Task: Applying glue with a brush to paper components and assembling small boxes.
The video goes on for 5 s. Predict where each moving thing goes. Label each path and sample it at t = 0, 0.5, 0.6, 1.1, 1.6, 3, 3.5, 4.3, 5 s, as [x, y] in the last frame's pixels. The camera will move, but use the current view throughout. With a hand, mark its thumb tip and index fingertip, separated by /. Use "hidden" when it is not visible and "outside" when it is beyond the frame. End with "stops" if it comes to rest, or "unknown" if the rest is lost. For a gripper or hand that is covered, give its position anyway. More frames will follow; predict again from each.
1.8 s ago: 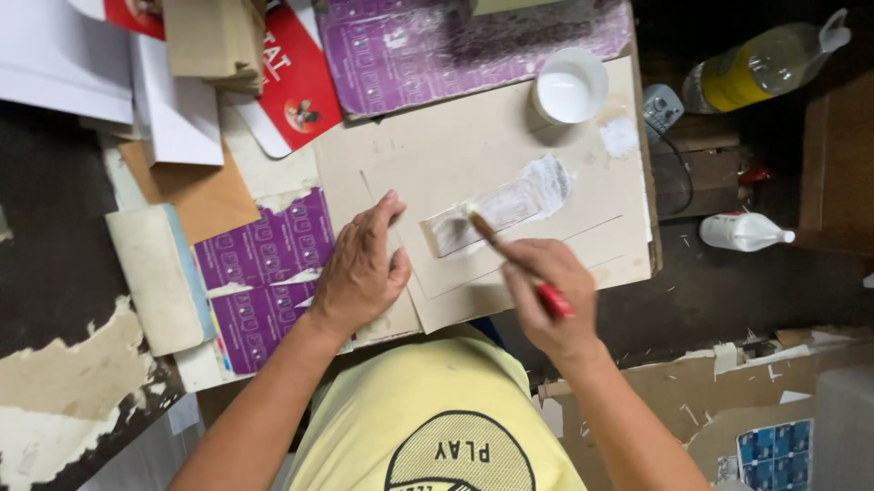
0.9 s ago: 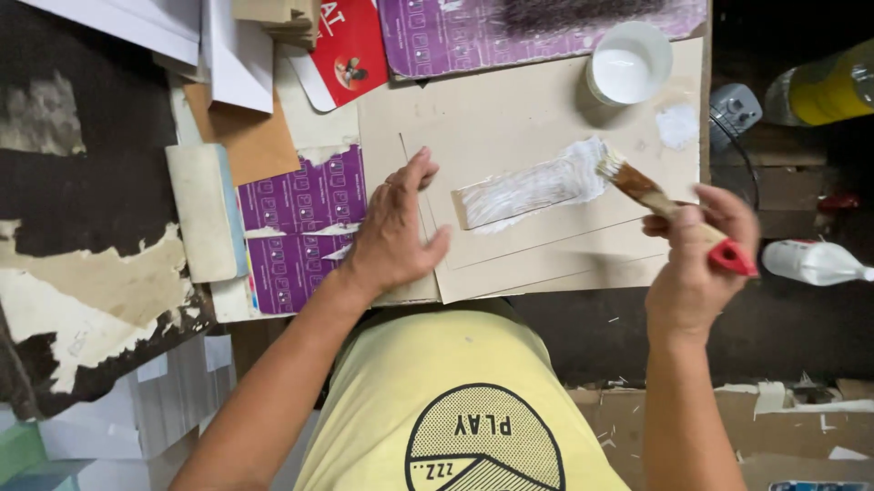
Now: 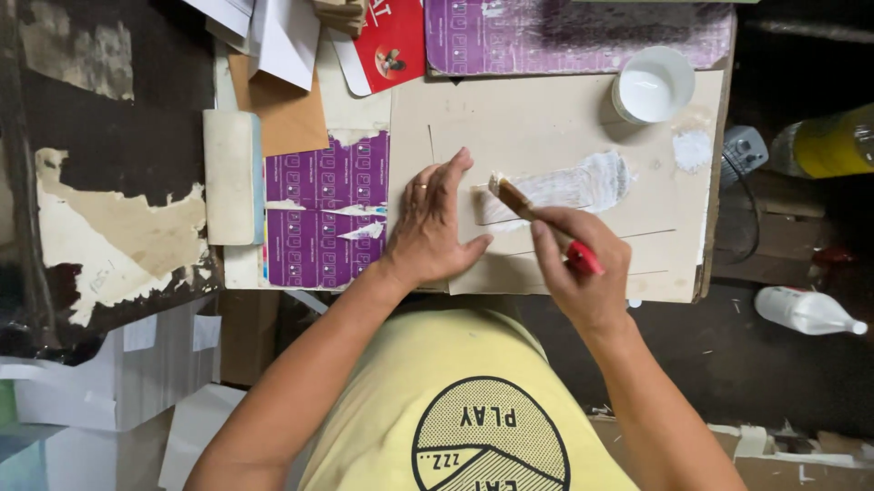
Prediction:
wooden glue brush with red tip: [544, 224] [519, 248] [544, 240] [767, 242] [677, 207] [674, 190] stops
glue-coated brown paper strip: [549, 192] [549, 192] [549, 192] [549, 192] [549, 192] [545, 190] [575, 190] [631, 219] [687, 341]
left hand: [485, 241]/[462, 151] [486, 239]/[459, 150] [486, 237]/[457, 147] [482, 233]/[455, 147] [484, 225]/[452, 142] [485, 220]/[448, 139] [485, 213]/[478, 155] [501, 219]/[494, 195] outside
right hand: [536, 223]/[536, 213] [520, 243]/[519, 232] [549, 243]/[545, 229] [758, 264]/[771, 236] [655, 252]/[679, 217] [500, 221]/[491, 197] [581, 196]/[592, 188] [665, 256]/[668, 259] [728, 362]/[751, 346]

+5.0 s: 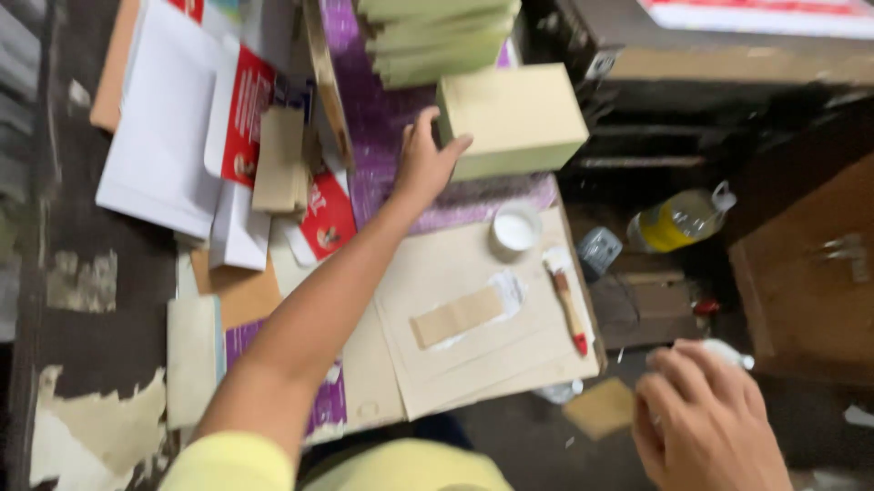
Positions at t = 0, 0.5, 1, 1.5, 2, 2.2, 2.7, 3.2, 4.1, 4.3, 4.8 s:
glue-coated brown paper strip: [605, 406] [644, 419] [655, 409] [517, 432] [473, 451] [497, 441] [466, 427] [424, 404] [428, 402] [441, 396] [477, 391]
tan-covered pad of yellow paper: [509, 108] [506, 129] [398, 228] [313, 358] [301, 363] stops
left hand: [469, 145]/[438, 115] [468, 129]/[437, 107] [384, 281]/[379, 246] [341, 407]/[325, 371] outside/[439, 449] [472, 487]/[484, 422] [421, 455]/[426, 445] [374, 439]/[382, 432] [359, 437]/[365, 430] [359, 437]/[366, 431] [371, 476]/[379, 474]
right hand: [639, 415]/[648, 397] [675, 442]/[692, 447] [685, 449]/[694, 442] [553, 449]/[555, 440] [499, 471]/[500, 464] [500, 474]/[500, 473] [493, 439]/[504, 442] [462, 395]/[471, 395] [463, 384]/[466, 389] [470, 383]/[471, 383] [477, 391]/[479, 386]

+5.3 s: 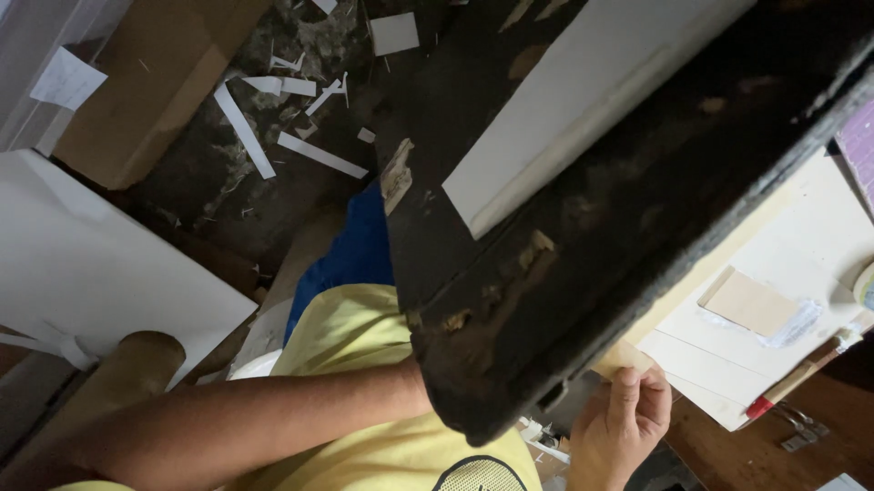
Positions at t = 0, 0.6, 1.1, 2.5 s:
glue-coated brown paper strip: [619, 359] [578, 338] [524, 295] [497, 289]
left hand: [438, 287]/[438, 291] [530, 297]/[521, 311] [477, 260]/[479, 270] [433, 247]/[433, 235]
right hand: [637, 373]/[631, 364] [629, 369]/[622, 368] [567, 327]/[571, 333] [554, 326]/[563, 328]

